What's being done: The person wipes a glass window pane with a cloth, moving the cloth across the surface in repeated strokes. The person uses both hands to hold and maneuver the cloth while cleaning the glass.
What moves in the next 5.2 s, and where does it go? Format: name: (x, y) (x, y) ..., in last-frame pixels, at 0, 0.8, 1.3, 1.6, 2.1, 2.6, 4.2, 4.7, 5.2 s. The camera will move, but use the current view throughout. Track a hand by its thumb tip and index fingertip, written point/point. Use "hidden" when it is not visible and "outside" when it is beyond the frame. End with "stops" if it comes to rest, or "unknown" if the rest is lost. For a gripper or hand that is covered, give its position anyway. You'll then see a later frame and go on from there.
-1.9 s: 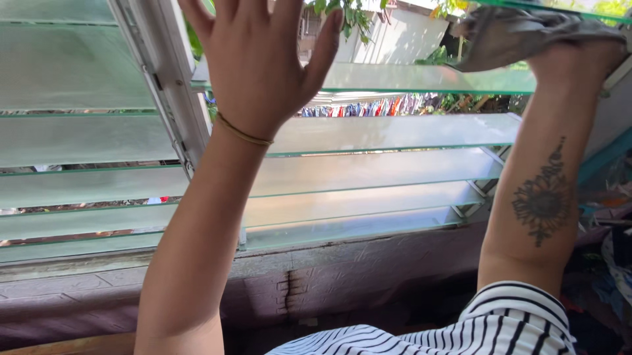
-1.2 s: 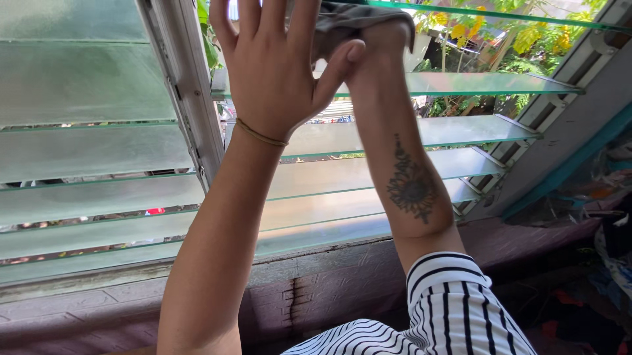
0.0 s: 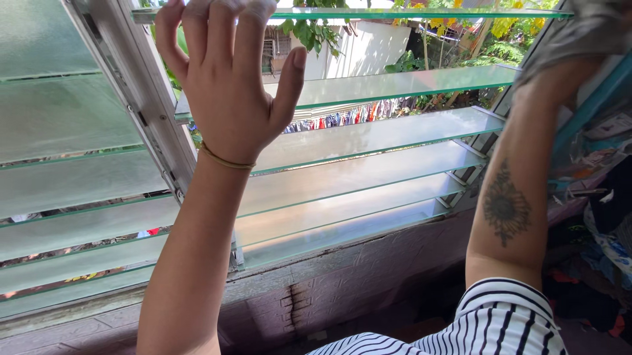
grey cloth: (583, 35) (441, 48) (367, 59) (313, 146) (279, 215) (280, 237) (297, 246) (306, 245) (336, 218)
frosted glass window louvers: (360, 153) (360, 153) (360, 153) (360, 153) (360, 153) (360, 153) (346, 173) (342, 160) (342, 160)
left hand: (291, 50)/(267, 2) (295, 51)/(263, 4) (301, 76)/(272, 32) (334, 170)/(299, 133) (289, 225)/(280, 222) (297, 237)/(298, 224) (307, 257)/(318, 241) (315, 251)/(314, 229) (314, 246)/(321, 222)
right hand: outside (442, 22)/outside (300, 49)/(295, 40) (370, 192)/(322, 140) (478, 212)/(483, 204) (467, 198)/(463, 193) (506, 171)/(504, 175) (456, 200)/(458, 194) (353, 223)/(360, 208)

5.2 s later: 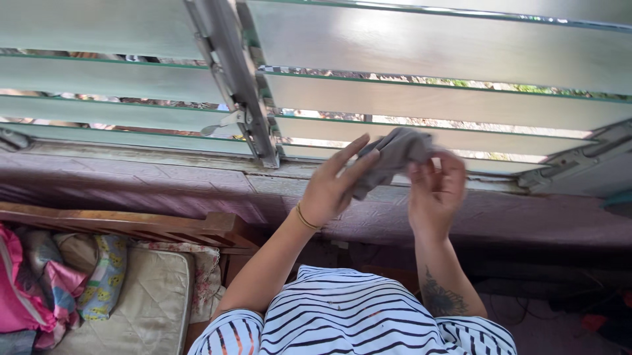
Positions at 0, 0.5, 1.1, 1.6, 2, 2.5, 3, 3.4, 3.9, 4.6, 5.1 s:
grey cloth: (395, 155) (328, 81) (470, 115) (325, 86) (575, 115) (338, 62) outside outside (410, 17) outside outside
left hand: (357, 175)/(374, 153) (302, 155)/(299, 139) (282, 175)/(283, 161) (317, 153)/(320, 137) (335, 138)/(332, 119) (348, 157)/(333, 124) (340, 146)/(335, 135) (344, 147)/(339, 135) (335, 145)/(338, 137) (333, 149)/(334, 136) (330, 149)/(332, 135)
right hand: (412, 168)/(430, 154) (289, 120)/(277, 100) (432, 120)/(423, 123) (305, 123)/(300, 107) (545, 99)/(573, 85) (290, 94)/(286, 52) (599, 106)/outside (589, 74)/outside (348, 42)/outside outside outside

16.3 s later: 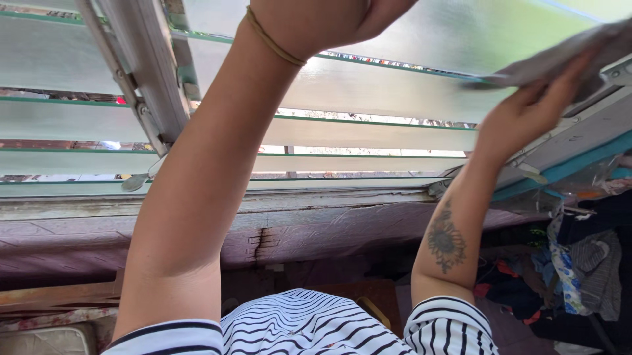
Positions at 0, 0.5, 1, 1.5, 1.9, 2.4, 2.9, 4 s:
grey cloth: (558, 64) (365, 14) (347, 37) (511, 100) (450, 120) (398, 131) (480, 123) (230, 132)
right hand: (539, 76)/(575, 54) (305, 61)/(289, 39) (279, 92)/(292, 59) (467, 112)/(534, 96) (419, 113)/(463, 102) (377, 156)/(409, 138) (471, 123)/(502, 125) (243, 172)/(249, 155)

